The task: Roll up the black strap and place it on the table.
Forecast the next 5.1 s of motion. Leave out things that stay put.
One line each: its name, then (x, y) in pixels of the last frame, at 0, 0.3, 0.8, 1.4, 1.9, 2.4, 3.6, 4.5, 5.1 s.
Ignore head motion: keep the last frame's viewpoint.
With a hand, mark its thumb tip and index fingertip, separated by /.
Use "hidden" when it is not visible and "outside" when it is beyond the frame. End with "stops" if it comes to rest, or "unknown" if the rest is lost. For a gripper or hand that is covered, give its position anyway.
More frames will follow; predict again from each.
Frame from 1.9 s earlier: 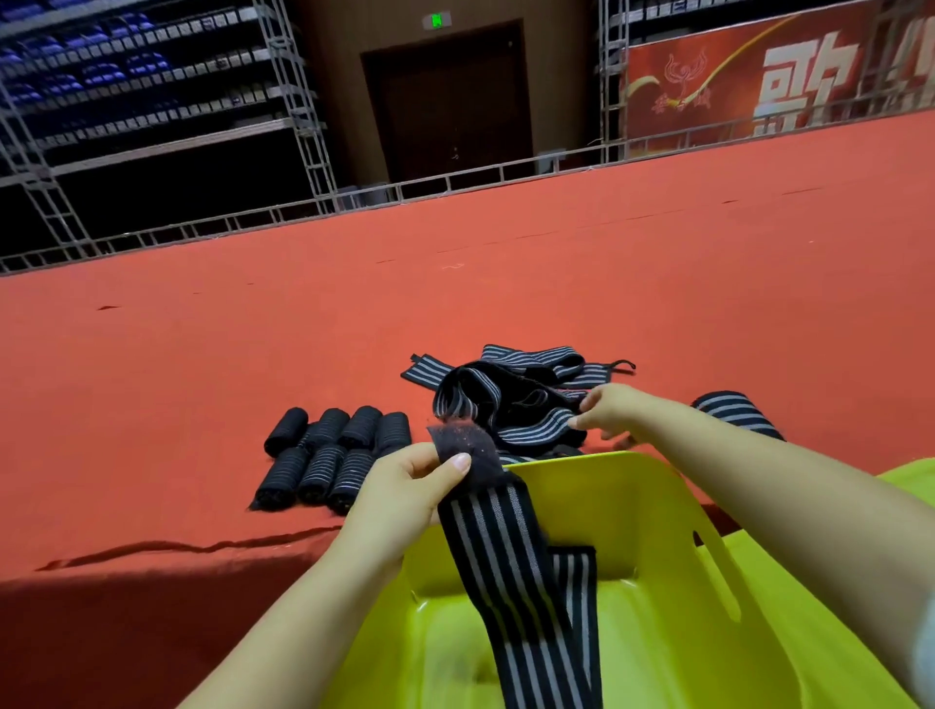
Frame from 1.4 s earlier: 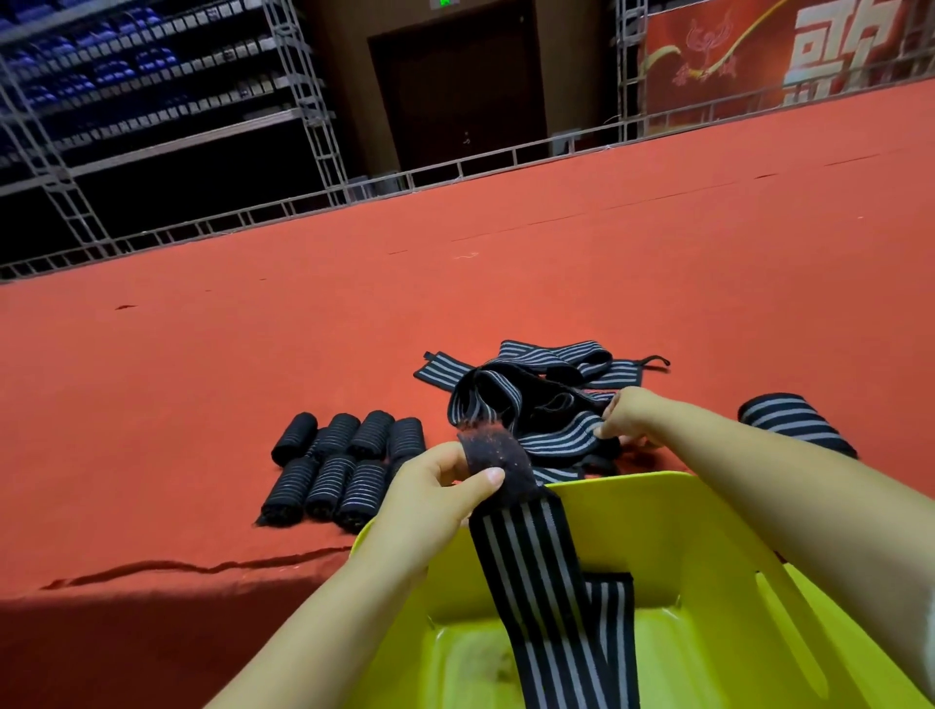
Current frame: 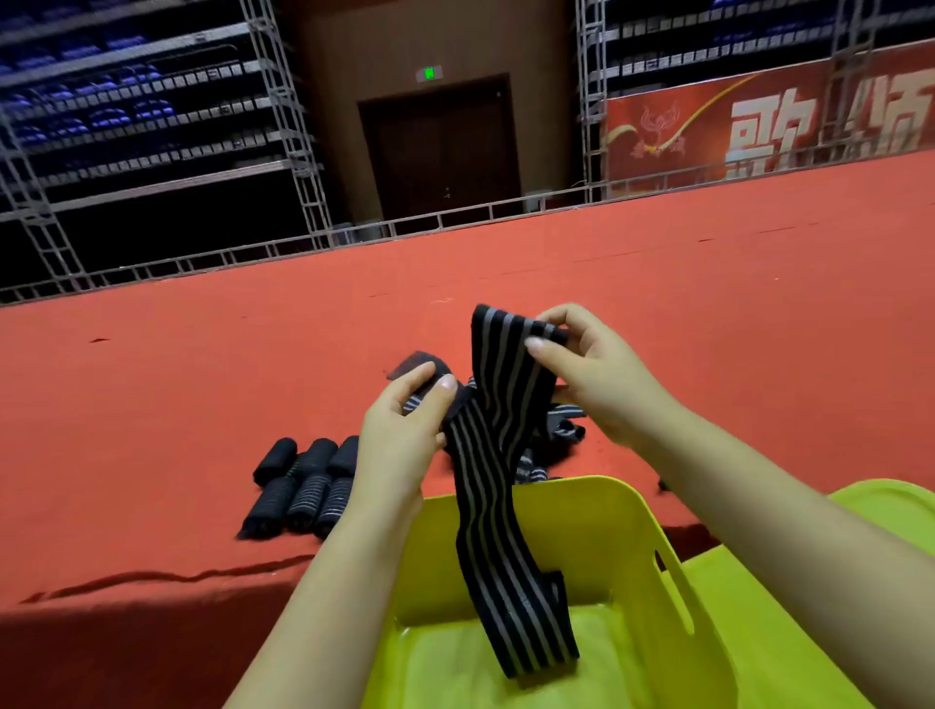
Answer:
black strap with grey stripes: (494, 541) (516, 608) (502, 617) (491, 608) (482, 610) (493, 655) outside (509, 626) (510, 669)
black strap with grey stripes: (514, 365) (464, 443) (460, 501) (445, 512) (439, 525) (452, 568) (532, 615) (620, 628) (547, 680)
left hand: (449, 377)/(439, 357) (463, 424)/(466, 424) (427, 501)/(424, 460) (393, 506)/(394, 469) (389, 513)/(388, 476) (408, 557)/(425, 512) (426, 529)/(454, 511) (478, 520)/(428, 476) (512, 514)/(504, 495)
right hand: (528, 342)/(531, 339) (460, 480)/(457, 445) (513, 434)/(495, 414) (510, 448)/(496, 438) (562, 404)/(557, 409) (517, 413)/(520, 417) (570, 483)/(554, 451) (605, 514)/(601, 475) (547, 574)/(522, 474)

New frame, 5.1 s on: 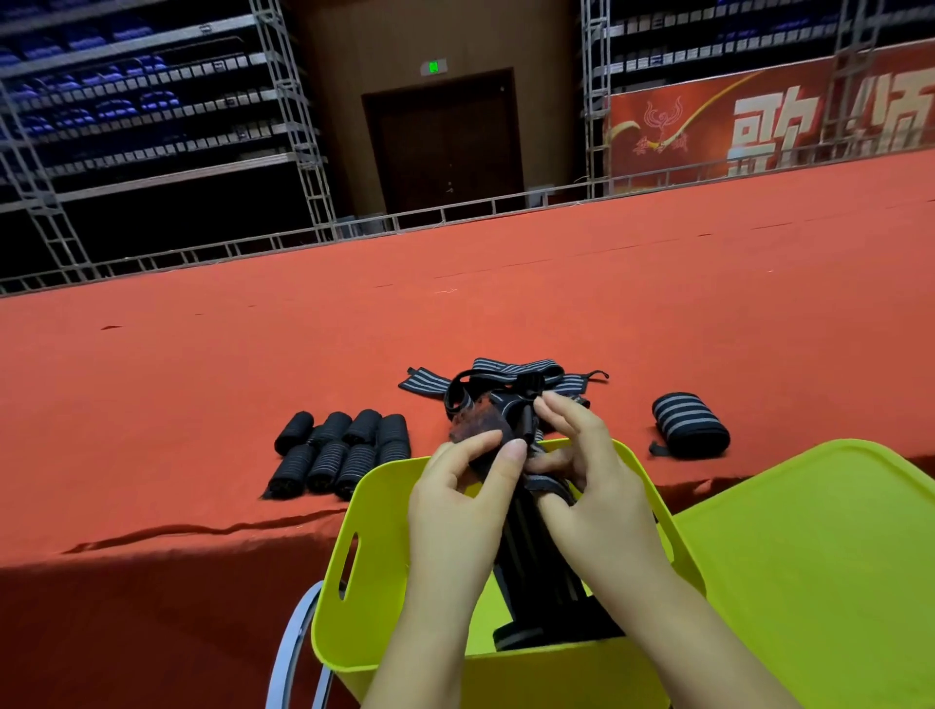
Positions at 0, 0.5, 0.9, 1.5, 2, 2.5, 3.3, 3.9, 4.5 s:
black strap with grey stripes: (519, 563) (530, 567) (551, 556) (539, 555) (542, 562) (544, 566) (547, 565) (538, 534) (533, 490)
black strap with grey stripes: (549, 570) (551, 545) (555, 541) (539, 544) (542, 552) (544, 560) (547, 559) (538, 528) (533, 482)
left hand: (521, 444)/(514, 429) (505, 453)/(522, 449) (513, 471)/(538, 463) (489, 454)/(508, 433) (505, 470)/(480, 424) (500, 474)/(530, 468) (514, 481)/(525, 477) (510, 428)/(520, 413) (512, 381)/(521, 368)
right hand: (549, 499)/(531, 405) (532, 467)/(524, 414) (541, 469)/(552, 437) (526, 444)/(512, 475) (530, 466)/(540, 465) (533, 462)/(539, 468) (529, 464)/(536, 472) (528, 410)/(533, 376) (534, 391)/(537, 329)

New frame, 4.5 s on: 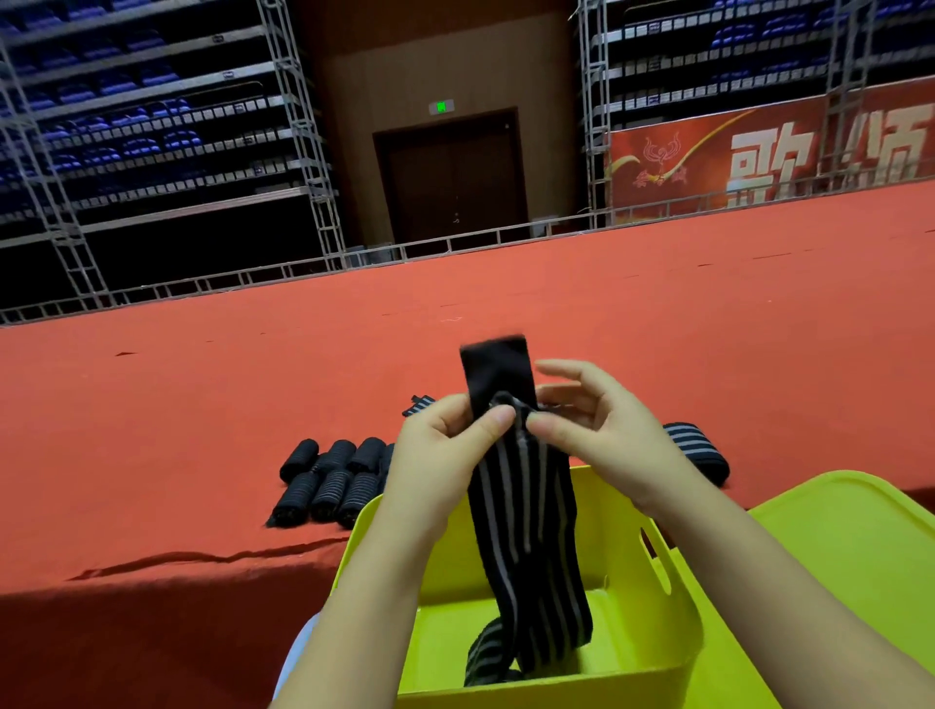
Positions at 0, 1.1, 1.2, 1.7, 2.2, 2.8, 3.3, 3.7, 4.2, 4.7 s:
black strap with grey stripes: (526, 519) (503, 414) (506, 418) (496, 440) (504, 425) (501, 428) (516, 488) (523, 511) (536, 539) (535, 540)
black strap with grey stripes: (526, 512) (503, 414) (506, 418) (496, 440) (504, 425) (501, 428) (516, 488) (523, 511) (536, 539) (535, 540)
left hand: (507, 414)/(515, 401) (464, 221)/(472, 233) (457, 226)/(464, 238) (420, 226)/(428, 244) (483, 417)/(498, 438) (477, 527)/(494, 520) (425, 356)/(493, 377) (507, 440)/(522, 418) (520, 437)/(522, 449) (514, 447)/(525, 454)
right hand: (526, 424)/(530, 365) (521, 392)/(544, 402) (527, 388)/(548, 400) (488, 417)/(516, 357) (509, 309)/(566, 227) (518, 298)/(577, 233) (528, 449)/(523, 379) (543, 416)/(556, 386) (532, 416)/(527, 417) (528, 440)/(518, 429)

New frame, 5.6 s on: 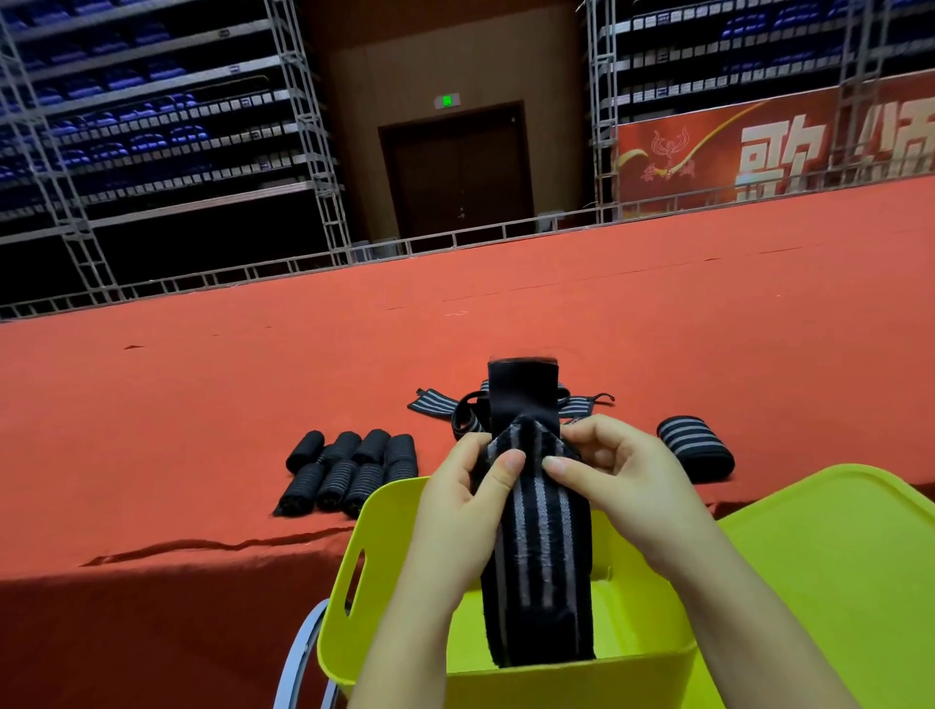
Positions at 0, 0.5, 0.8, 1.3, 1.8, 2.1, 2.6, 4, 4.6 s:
black strap with grey stripes: (538, 526) (548, 536) (548, 538) (546, 527) (537, 515) (541, 505) (539, 518) (536, 502) (538, 505)
black strap with grey stripes: (538, 526) (548, 536) (548, 538) (546, 527) (537, 515) (541, 505) (539, 518) (536, 502) (538, 505)
left hand: (522, 452)/(530, 450) (492, 473)/(528, 444) (521, 460)/(528, 447) (515, 458)/(488, 398) (531, 487)/(533, 444) (527, 495)/(529, 461) (489, 443)/(532, 456) (524, 501)/(513, 446) (504, 453)/(519, 457)
right hand: (544, 463)/(545, 442) (563, 462)/(553, 445) (566, 440)/(546, 421) (549, 481)/(544, 440) (541, 469)/(542, 425) (554, 467)/(548, 426) (564, 475)/(538, 456) (556, 488)/(542, 433) (558, 489)/(537, 460)

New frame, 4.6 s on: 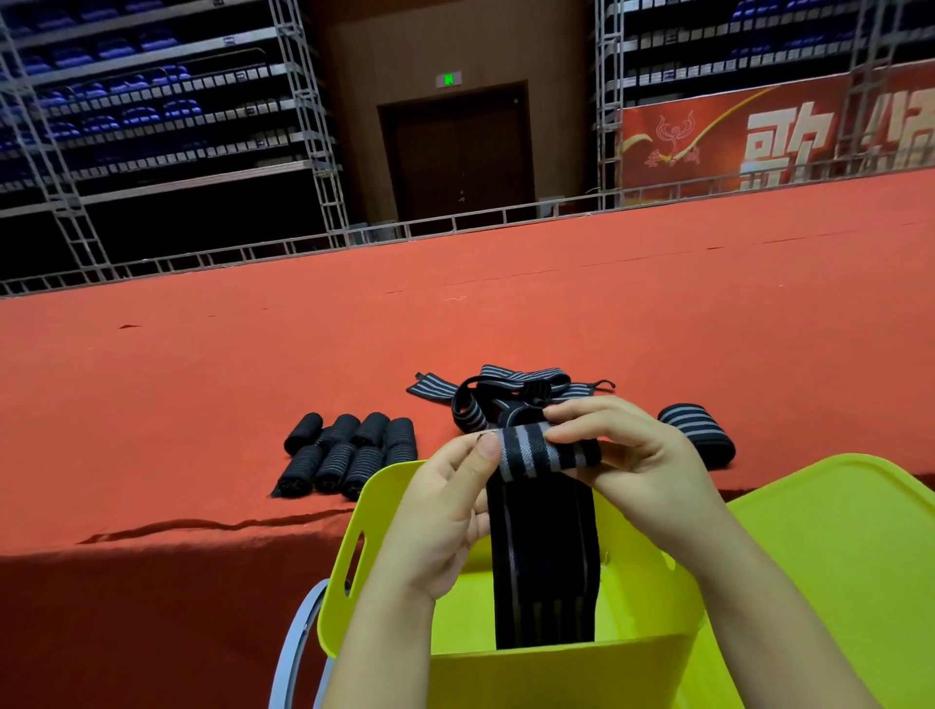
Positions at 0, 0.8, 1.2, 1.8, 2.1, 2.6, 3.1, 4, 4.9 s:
black strap with grey stripes: (544, 490) (544, 479) (548, 478) (552, 467) (547, 468) (537, 472) (532, 472) (544, 464) (540, 472)
black strap with grey stripes: (544, 490) (544, 479) (548, 478) (552, 467) (547, 468) (537, 472) (532, 472) (544, 464) (540, 472)
left hand: (511, 436)/(524, 441) (532, 488)/(517, 438) (537, 486)/(524, 442) (521, 450)/(538, 451) (533, 437)/(534, 450) (525, 481)/(513, 424) (528, 496)/(508, 434) (538, 480)/(515, 433) (534, 488)/(521, 437)
right hand: (563, 473)/(544, 444) (572, 478)/(568, 402) (561, 490)/(566, 417) (569, 471)/(577, 416) (568, 485)/(559, 436) (564, 472)/(561, 407) (558, 473)/(552, 397) (561, 476)/(571, 417) (550, 488)/(557, 400)

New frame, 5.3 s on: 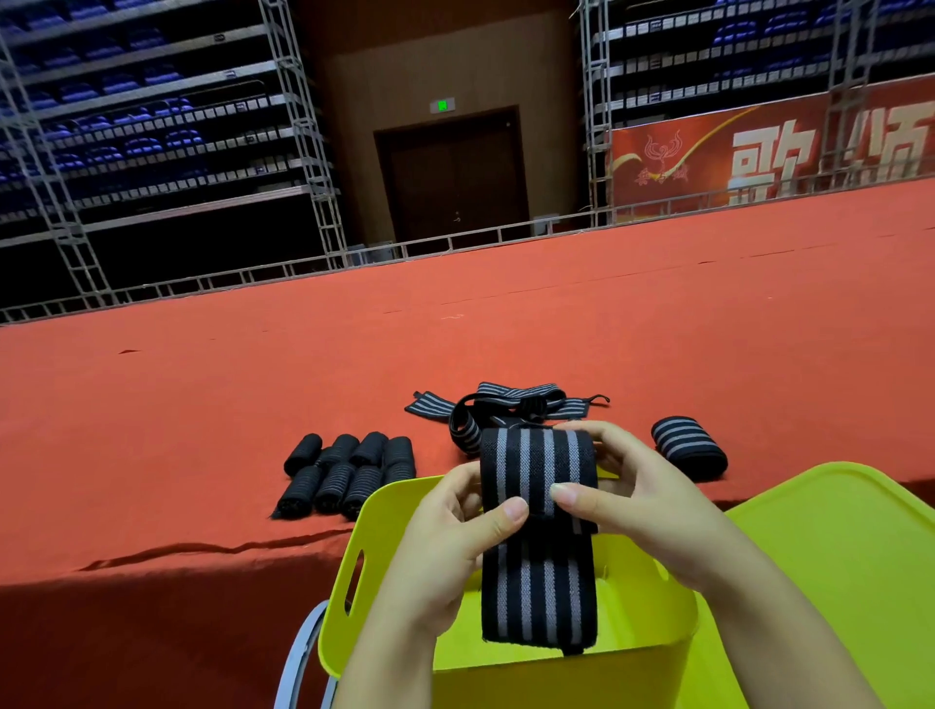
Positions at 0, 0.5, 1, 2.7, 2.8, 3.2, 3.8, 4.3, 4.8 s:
black strap with grey stripes: (538, 494) (543, 467) (526, 501) (752, 402) (751, 416) (749, 437) (755, 444) stops
black strap with grey stripes: (538, 494) (543, 467) (526, 501) (752, 402) (751, 416) (749, 437) (755, 444) stops
black strap with grey stripes: hidden hidden (528, 437) (528, 437) (528, 437) (528, 437) (528, 437) (533, 437) (540, 407)
left hand: (530, 513)/(518, 471) (527, 482)/(543, 486) (520, 480)/(532, 466) (746, 391)/(727, 391) (749, 400)/(719, 400) (741, 438)/(726, 412) (603, 430)/(597, 408) (488, 435)/(501, 431) (507, 383)/(532, 374)
right hand: (559, 496)/(550, 434) (553, 490)/(562, 414) (563, 493)/(531, 474) unknown

